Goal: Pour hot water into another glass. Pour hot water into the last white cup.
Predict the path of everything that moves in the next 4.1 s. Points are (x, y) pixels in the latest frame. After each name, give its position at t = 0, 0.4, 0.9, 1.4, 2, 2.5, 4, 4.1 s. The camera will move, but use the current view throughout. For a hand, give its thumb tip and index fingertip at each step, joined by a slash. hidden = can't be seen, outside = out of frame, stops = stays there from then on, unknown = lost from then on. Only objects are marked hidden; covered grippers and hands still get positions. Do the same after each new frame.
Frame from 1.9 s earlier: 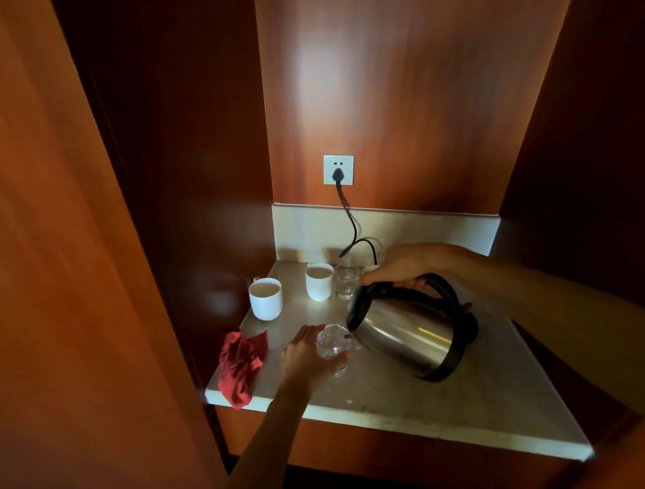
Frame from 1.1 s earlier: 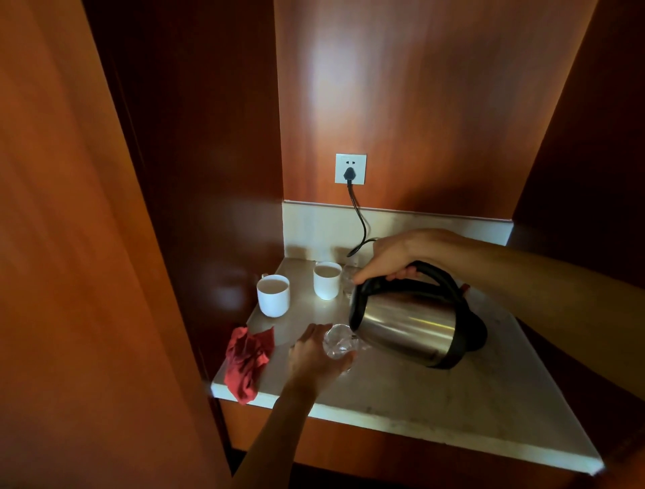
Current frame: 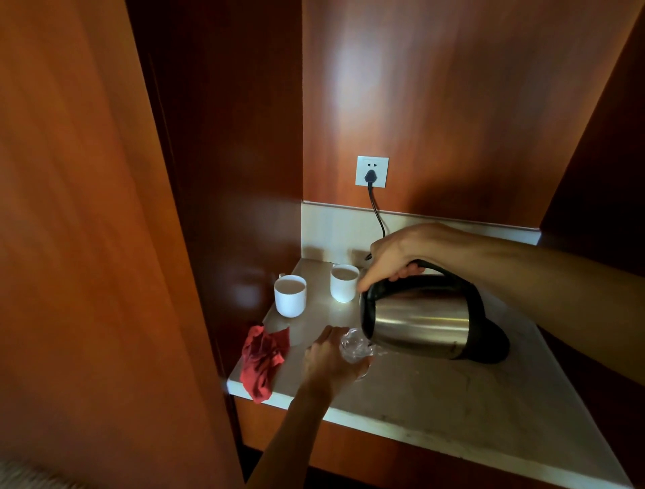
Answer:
stainless steel electric kettle: (422, 317) (425, 323) (436, 345) (409, 308) (404, 298) (398, 294) (453, 341) (451, 345)
clear drinking glass: (356, 350) (355, 349) (349, 339) (333, 298) (324, 292) stops
white ceramic cup: (290, 295) (290, 295) (290, 295) (290, 295) (290, 295) (290, 295) (370, 357) (371, 359)
left hand: (373, 360)/(348, 326) (371, 360)/(349, 331) (369, 346)/(345, 322) (348, 290)/(327, 282) (342, 284)/(322, 271) (339, 285)/(317, 271) (385, 361)/(368, 330) (386, 363)/(368, 330)
right hand: (357, 289)/(378, 285) (363, 286)/(401, 287) (418, 278)/(450, 304) (430, 250)/(443, 289) (427, 244)/(428, 281) (419, 242)/(421, 276) (467, 270)/(461, 300) (460, 273)/(458, 303)

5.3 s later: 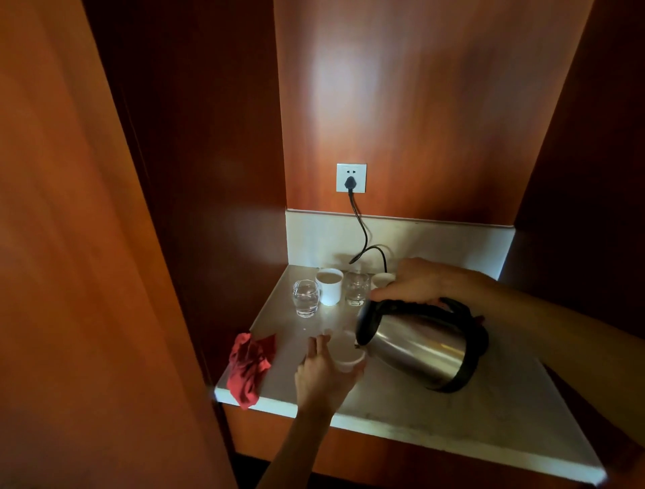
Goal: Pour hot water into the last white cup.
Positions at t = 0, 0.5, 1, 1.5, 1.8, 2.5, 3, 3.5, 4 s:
stainless steel electric kettle: (420, 344) (404, 322) (393, 316) (386, 315) (383, 314) (380, 311) (381, 312) (404, 330) (416, 342)
white ceramic cup: (346, 354) (344, 354) (340, 354) (337, 354) (337, 354) (336, 354) (335, 354) (341, 354) (342, 336)
left hand: (372, 356)/(332, 332) (368, 357)/(329, 329) (364, 359)/(326, 330) (362, 357)/(324, 334) (360, 358)/(322, 333) (360, 359)/(322, 333) (360, 359)/(322, 333) (363, 363)/(326, 333) (366, 334)/(333, 313)
right hand: (366, 296)/(398, 300) (342, 299)/(377, 289) (329, 303)/(359, 286) (325, 305)/(355, 287) (320, 308)/(349, 289) (315, 311)/(338, 291) (316, 311)/(339, 292) (344, 295)/(385, 291) (408, 278)/(418, 301)

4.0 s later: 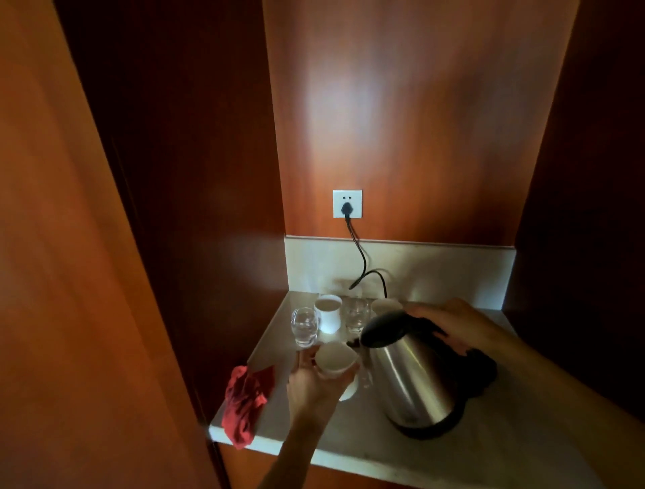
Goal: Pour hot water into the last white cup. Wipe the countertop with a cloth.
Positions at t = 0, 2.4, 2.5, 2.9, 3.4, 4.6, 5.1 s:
stainless steel electric kettle: (413, 375) (450, 335) (449, 335) (465, 329) (470, 333) stops
white ceramic cup: (337, 369) (278, 337) stops
red cloth: (245, 402) hidden hidden (340, 386) (343, 383) (342, 380) (351, 370)
right hand: (402, 307)/(415, 331) (485, 289)/(490, 322) (487, 290)/(489, 318) (501, 288)/(503, 319) (503, 298)/(505, 320) (502, 299)/(509, 324) (358, 375)/(353, 342)

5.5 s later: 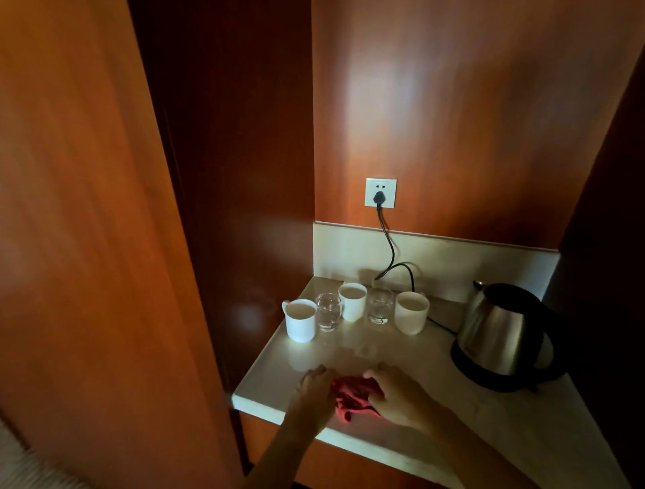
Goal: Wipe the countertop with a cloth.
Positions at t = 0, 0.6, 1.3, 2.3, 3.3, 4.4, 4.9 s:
red cloth: (354, 396) (370, 405) (366, 348) (384, 409) (376, 337) (413, 388) (416, 349)
left hand: (335, 384)/(338, 376) (360, 400)/(364, 390) (363, 400)/(357, 369) (378, 412)/(366, 374) (365, 340)/(364, 319) (411, 401)/(409, 370) (416, 394)/(420, 365)
right hand: (370, 395)/(365, 377) (385, 391)/(385, 390) (374, 383)/(379, 371) (392, 390)/(390, 372) (367, 353)/(370, 334) (404, 399)/(408, 365) (415, 366)/(417, 341)

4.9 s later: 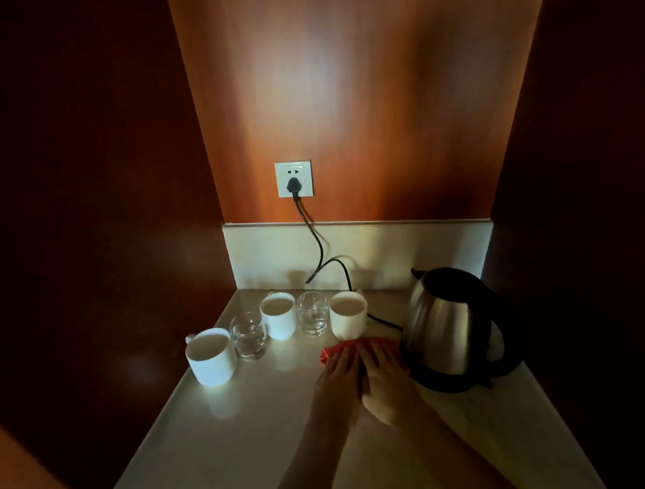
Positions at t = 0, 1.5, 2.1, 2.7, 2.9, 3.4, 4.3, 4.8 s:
red cloth: (360, 358) (289, 459) (280, 371) (256, 459) (236, 477) (213, 422) (316, 469) (376, 436)
left hand: (365, 415)/(365, 378) outside/(285, 459) (270, 381)/(271, 354) (241, 479)/(243, 442) outside/(222, 462) (195, 430)/(207, 404) (309, 483)/(312, 451) (376, 449)/(372, 413)
right hand: (361, 379)/(361, 347) (284, 465)/(288, 414) (286, 399)/(287, 370) (248, 471)/(255, 422) outside/(234, 445) (218, 460)/(229, 417) (318, 479)/(318, 435) (380, 440)/(379, 403)

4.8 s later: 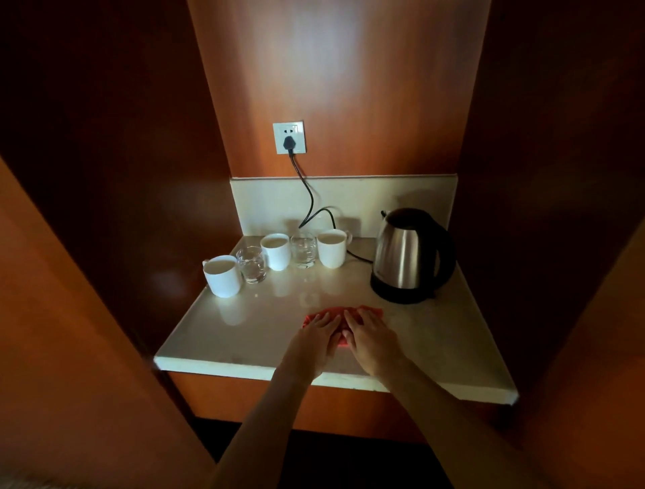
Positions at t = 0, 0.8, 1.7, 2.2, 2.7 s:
red cloth: (343, 325) (338, 277) (319, 337) (216, 328) (216, 310)
left hand: (340, 330)/(340, 310) (336, 283)/(340, 268) (316, 344)/(323, 325) (207, 337)/(216, 318) (207, 321)/(212, 303)
right hand: (345, 327)/(348, 306) (341, 283)/(343, 264) (324, 347)/(329, 326) (225, 349)/(229, 335) (218, 332)/(222, 315)

